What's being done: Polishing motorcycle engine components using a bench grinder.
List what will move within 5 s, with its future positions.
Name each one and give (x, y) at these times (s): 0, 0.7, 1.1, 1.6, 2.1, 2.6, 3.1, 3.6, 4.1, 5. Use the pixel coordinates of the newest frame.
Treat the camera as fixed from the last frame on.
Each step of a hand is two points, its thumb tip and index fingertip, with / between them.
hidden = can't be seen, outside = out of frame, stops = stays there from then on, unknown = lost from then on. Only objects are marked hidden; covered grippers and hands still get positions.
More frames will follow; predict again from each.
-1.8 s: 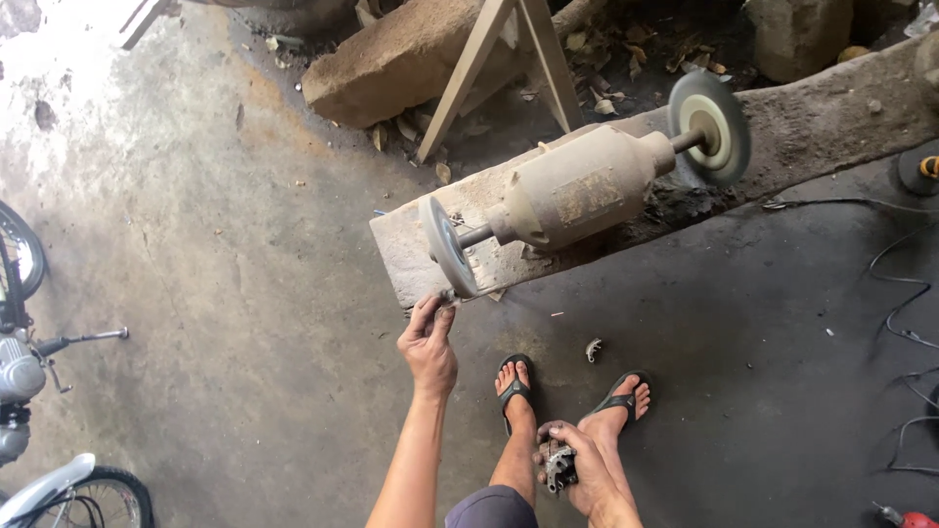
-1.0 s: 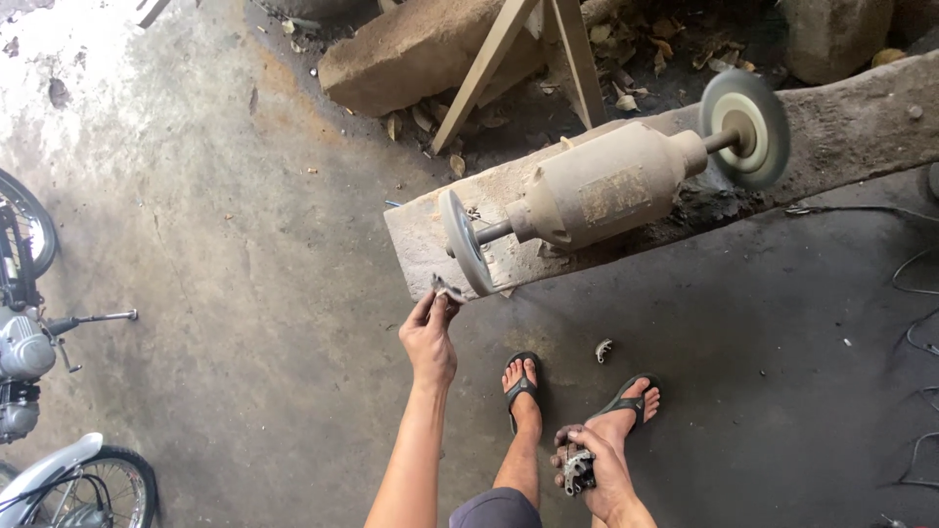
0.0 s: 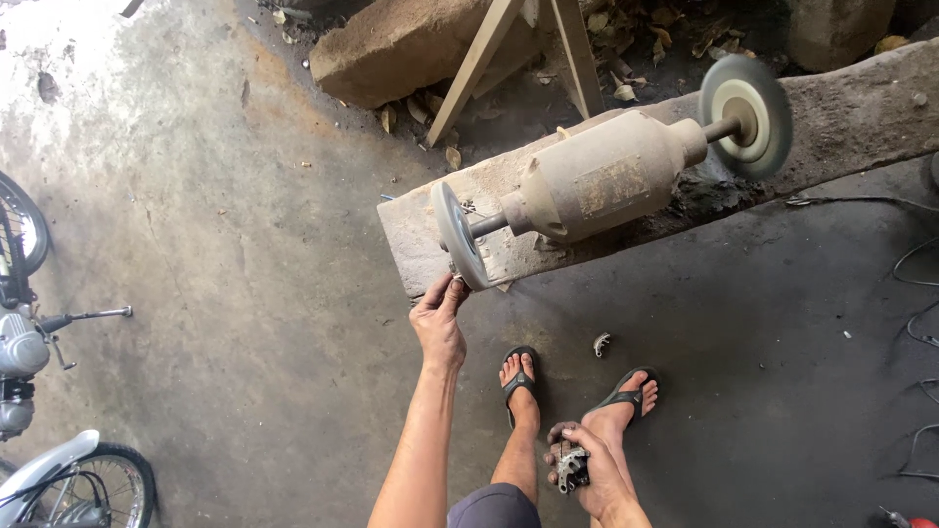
bunch of metal clutch shoes: (571, 465) (509, 365) (514, 349) (517, 330) (509, 332) (498, 337) (495, 339) (508, 334) (517, 330) (508, 378)
curved metal clutch shoe: (456, 276) (486, 307) (492, 285) (491, 267) (504, 269) (502, 272) (496, 276) (514, 265) (524, 264) (457, 268)
left hand: (456, 283)/(454, 271) (474, 328)/(478, 317) (484, 314)/(489, 307) (492, 304)/(500, 298) (481, 306)/(491, 300) (464, 310)/(482, 301) (460, 315)/(478, 305) (474, 310)/(490, 302) (488, 308)/(496, 301) (458, 308)/(453, 293)
right hand: (568, 428)/(556, 431) (506, 332)/(497, 319) (513, 312)/(507, 305) (517, 292)/(513, 292) (506, 297)/(504, 300) (492, 301)/(492, 305) (486, 306)/(489, 311) (502, 299)/(502, 302) (513, 297)/(512, 299) (506, 342)/(495, 340)

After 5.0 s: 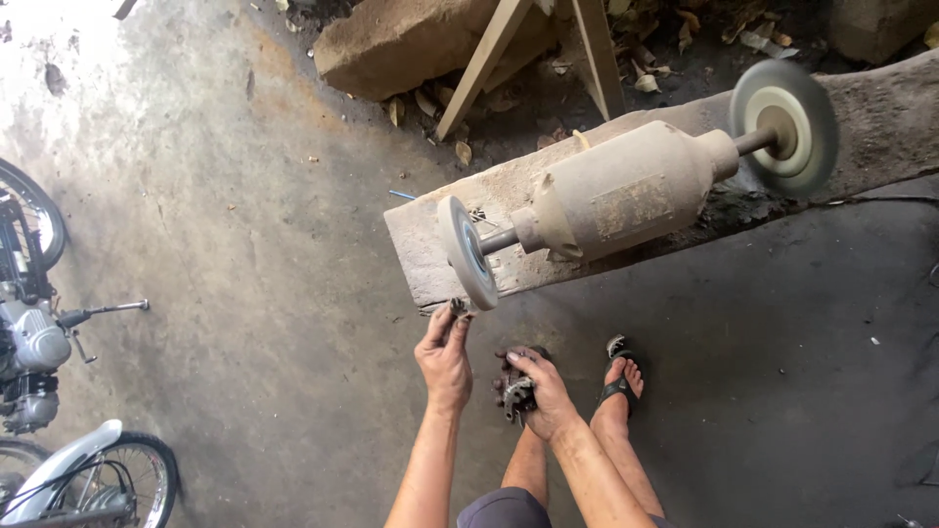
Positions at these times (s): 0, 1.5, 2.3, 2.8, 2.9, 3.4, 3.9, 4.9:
bunch of metal clutch shoes: (516, 393) (530, 426) (608, 463) (638, 459) (638, 454) (601, 438) (549, 418) (558, 443)
curved metal clutch shoe: (459, 308) (466, 319) (576, 352) (589, 336) (610, 339) stops
curved metal clutch shoe: hidden hidden hidden hidden hidden hidden (517, 392) (462, 294)
left hand: (464, 321)/(460, 305) (472, 324)/(467, 305) (544, 346)/(552, 339) (576, 343)/(573, 331) (586, 349)/(580, 338) (611, 448)/(613, 418) (511, 389)/(515, 376) (466, 306)/(458, 286)
right hand: (515, 356)/(503, 353) (534, 391)/(522, 384) (614, 433)/(599, 427) (652, 437)/(639, 428) (651, 433)/(638, 423) (613, 406)/(596, 395) (539, 387)/(530, 386) (555, 405)/(553, 407)

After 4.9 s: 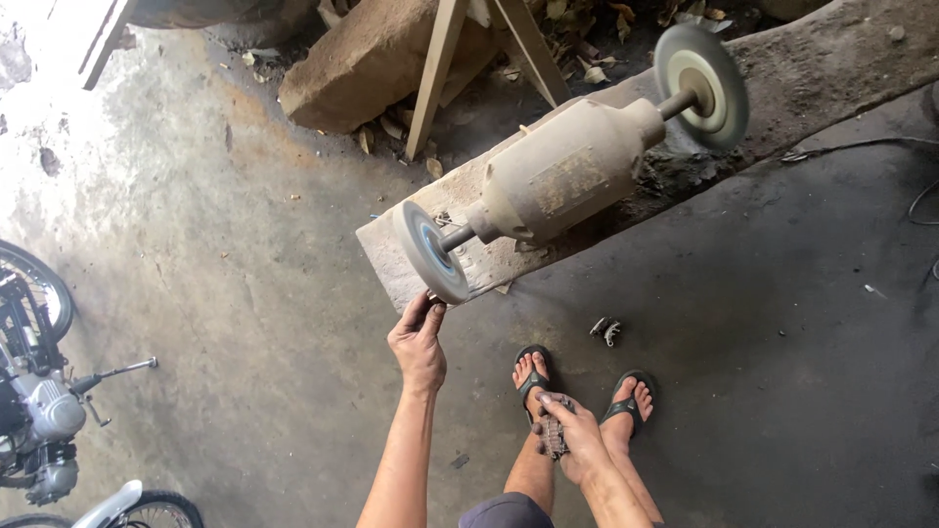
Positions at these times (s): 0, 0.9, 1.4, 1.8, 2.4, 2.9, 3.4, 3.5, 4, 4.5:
bunch of metal clutch shoes: (553, 434) (563, 430) (560, 432) (561, 432) (560, 431) (559, 409) (526, 426) (524, 425) (501, 411) (558, 452)
curved metal clutch shoe: (434, 298) (434, 300) (437, 304) (436, 304) (452, 321) (477, 386) (492, 394) (491, 389) (454, 352) (436, 301)
left hand: (439, 308)/(430, 290) (441, 312)/(430, 294) (444, 314)/(432, 296) (444, 313)/(433, 296) (448, 337)/(440, 319) (466, 394)/(469, 379) (497, 411)/(481, 376) (492, 406)/(462, 369) (448, 367)/(447, 351) (442, 311)/(434, 296)
right hand: (546, 396)/(545, 399) (559, 393)/(554, 395) (557, 395)/(553, 399) (557, 397)/(553, 399) (555, 397)/(551, 398) (537, 400)/(534, 396) (515, 392)/(508, 390) (516, 386)/(504, 384) (501, 369)/(484, 376) (557, 408)/(544, 416)

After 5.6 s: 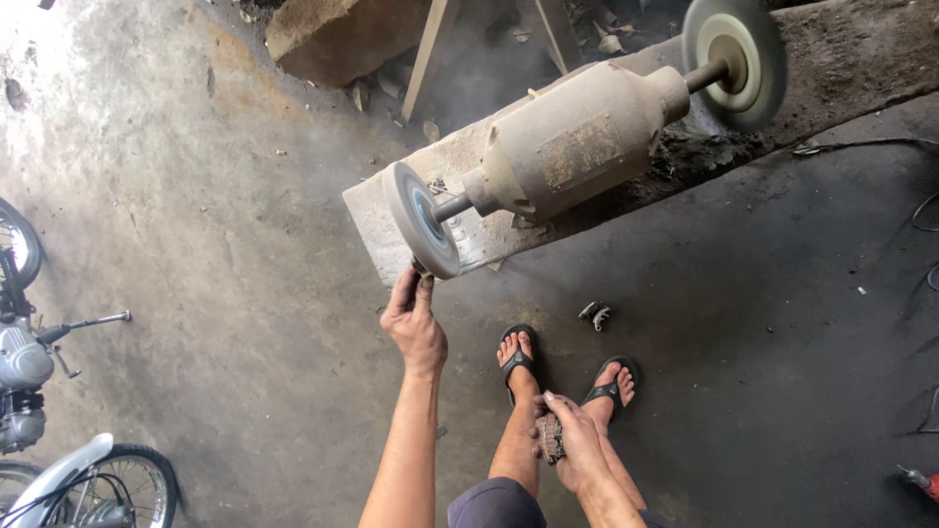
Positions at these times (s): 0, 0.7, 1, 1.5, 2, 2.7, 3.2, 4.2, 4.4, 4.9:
bunch of metal clutch shoes: (549, 437) (546, 432) (541, 432) (549, 429) (555, 440) (554, 440) (579, 437) (603, 383) (581, 381) (514, 343)
curved metal clutch shoe: (420, 267) (422, 270) (428, 274) (474, 338) (427, 271) (432, 274) (496, 345) (592, 345) stops
curved metal clutch shoe: hidden hidden hidden hidden hidden hidden hidden hidden (553, 385) (473, 350)
left hand: (429, 280)/(420, 262) (430, 283)/(421, 266) (432, 287)/(423, 270) (453, 344)/(463, 329) (430, 280)/(424, 262) (439, 287)/(428, 270) (491, 347)/(487, 335) (578, 383)/(578, 378) (542, 382)/(543, 378) (460, 353)/(465, 329)
right hand: (551, 395)/(537, 402) (549, 394)/(535, 400) (544, 393)/(530, 399) (546, 394)/(536, 397) (553, 402)/(542, 404) (553, 402)/(543, 405) (585, 407)/(568, 403) (591, 381)/(587, 358) (564, 382)/(560, 353) (489, 346)/(487, 319)

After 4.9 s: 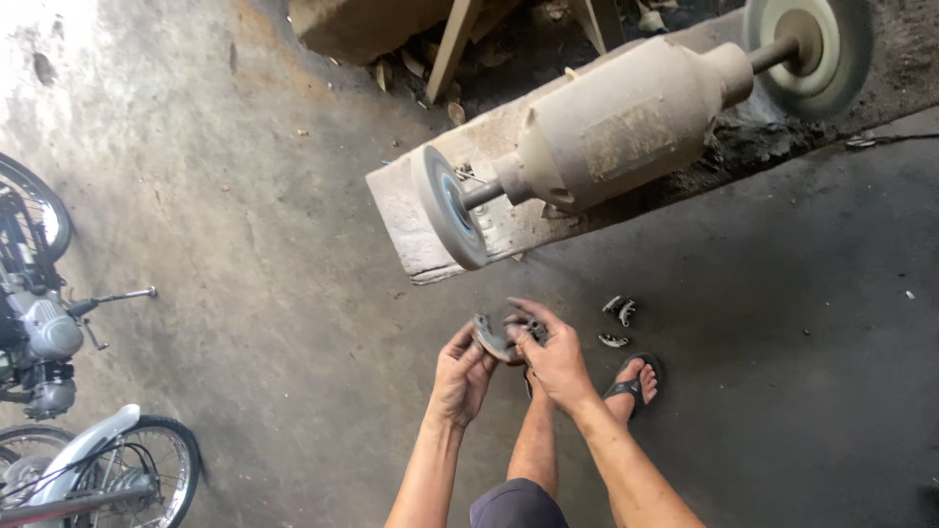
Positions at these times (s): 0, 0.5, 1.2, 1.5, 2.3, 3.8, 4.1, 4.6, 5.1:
bunch of metal clutch shoes: (536, 334) (581, 397) (583, 399) (582, 398) (582, 400) (515, 370) (508, 347) (565, 402) (558, 404)
curved metal clutch shoe: (493, 340) (443, 261) (449, 261) (447, 258) (450, 262) (483, 332) (446, 288) (449, 264) (450, 264)
left hand: (479, 343)/(485, 318) (445, 276)/(434, 256) (451, 273)/(443, 263) (449, 272)/(442, 261) (452, 276)/(444, 266) (476, 343)/(473, 323) (441, 298)/(433, 282) (451, 273)/(443, 256) (451, 277)/(442, 259)
right hand: (509, 336)/(508, 309) (569, 383)/(568, 368) (569, 386)/(569, 372) (567, 384)/(567, 371) (566, 387)/(566, 373) (514, 326)/(499, 330) (513, 309)/(493, 314) (568, 367)/(555, 369) (560, 370)/(548, 371)

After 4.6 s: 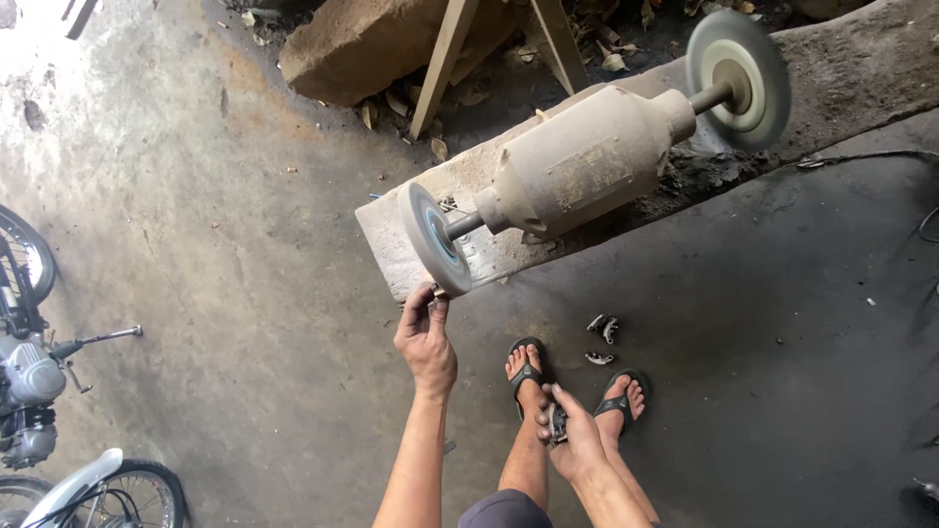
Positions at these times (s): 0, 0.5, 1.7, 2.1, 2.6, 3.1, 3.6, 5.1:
curved metal clutch shoe: (439, 293) (439, 293) (438, 293) (439, 291) (442, 296) (474, 371) (559, 401) (560, 395)
curved metal clutch shoe: hidden hidden hidden hidden hidden hidden (516, 427) (433, 292)
left hand: (441, 301)/(433, 285) (441, 305)/(432, 289) (440, 303)/(431, 289) (443, 302)/(434, 287) (445, 306)/(437, 293) (451, 377)/(452, 359) (525, 419)/(519, 391) (437, 309)/(430, 292)
right hand: (557, 388)/(545, 391) (550, 392)/(539, 392) (550, 391)/(540, 392) (550, 393)/(539, 394) (548, 394)/(537, 397) (557, 395)/(547, 390) (537, 392)/(512, 392) (538, 388)/(527, 385)

